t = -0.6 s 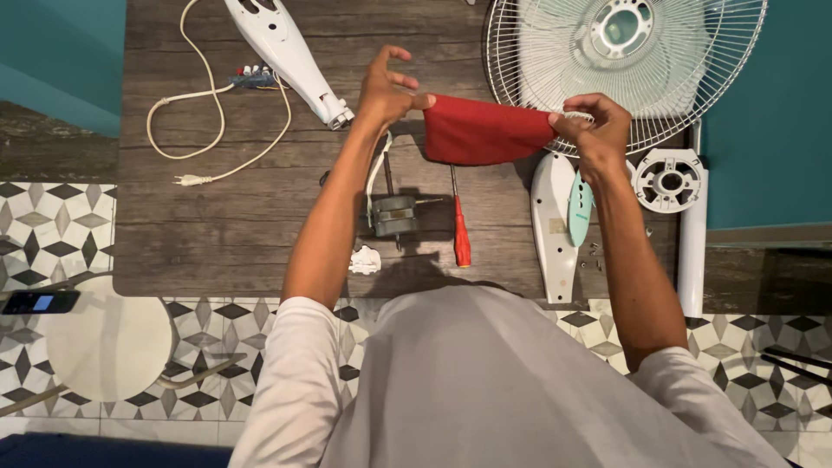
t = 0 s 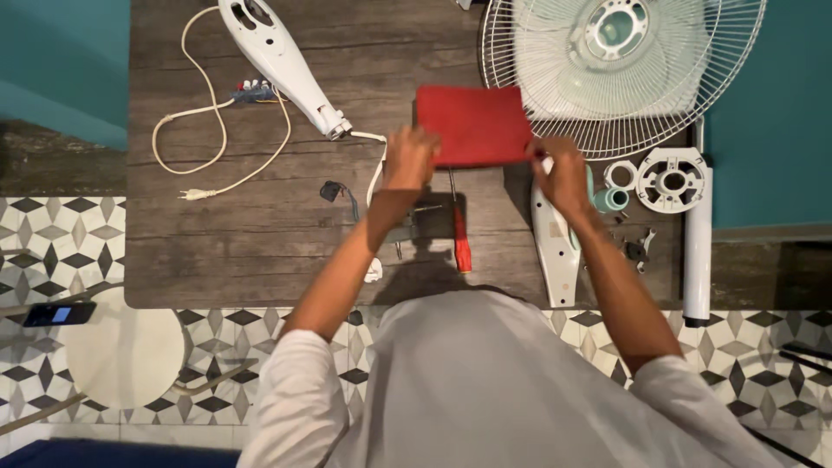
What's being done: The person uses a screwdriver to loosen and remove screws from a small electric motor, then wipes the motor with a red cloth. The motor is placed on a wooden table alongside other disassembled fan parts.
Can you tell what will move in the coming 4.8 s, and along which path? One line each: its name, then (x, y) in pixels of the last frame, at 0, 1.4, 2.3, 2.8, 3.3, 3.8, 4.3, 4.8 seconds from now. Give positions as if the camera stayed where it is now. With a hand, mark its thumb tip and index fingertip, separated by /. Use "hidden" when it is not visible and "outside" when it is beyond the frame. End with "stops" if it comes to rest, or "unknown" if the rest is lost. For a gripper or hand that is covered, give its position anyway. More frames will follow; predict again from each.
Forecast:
red cloth: (473, 126) (475, 179) (493, 186) (476, 221) (512, 243) (493, 237) (428, 213) (454, 201)
small metal electric motor: (398, 224) (398, 224) (398, 224) (398, 224) (398, 224) (398, 224) (402, 197) (418, 184)
left hand: (426, 159)/(436, 151) (435, 177)/(429, 155) (506, 180)/(494, 172) (477, 181)/(481, 187) (491, 230)/(491, 226) (474, 238)/(467, 230) (394, 214)/(391, 171) (409, 206)/(404, 166)
right hand: (533, 162)/(531, 154) (503, 162)/(518, 157) (529, 137)/(530, 127) (488, 204)/(482, 182) (537, 223)/(501, 219) (500, 218)/(477, 216) (421, 225)/(419, 188) (446, 207)/(451, 179)

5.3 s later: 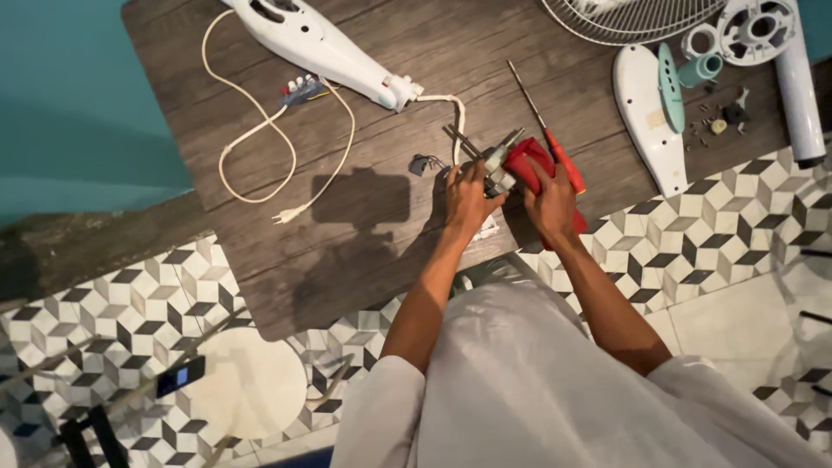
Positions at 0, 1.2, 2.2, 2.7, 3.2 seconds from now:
red cloth: (537, 173) (532, 173) (539, 132) (535, 144) (546, 168)
small metal electric motor: (495, 172) (490, 192) (499, 189) (500, 189) (506, 193)
red-handled screwdriver: (549, 133) (548, 140) (586, 121) stops
left hand: (505, 196)/(481, 160) (504, 217)/(477, 175) (512, 217)/(484, 181) (513, 217)/(485, 187) (515, 220)/(494, 194)
right hand: (530, 186)/(530, 156) (518, 181)/(521, 163) (522, 142)/(521, 119) (520, 135)/(519, 121) (523, 149)/(521, 159)

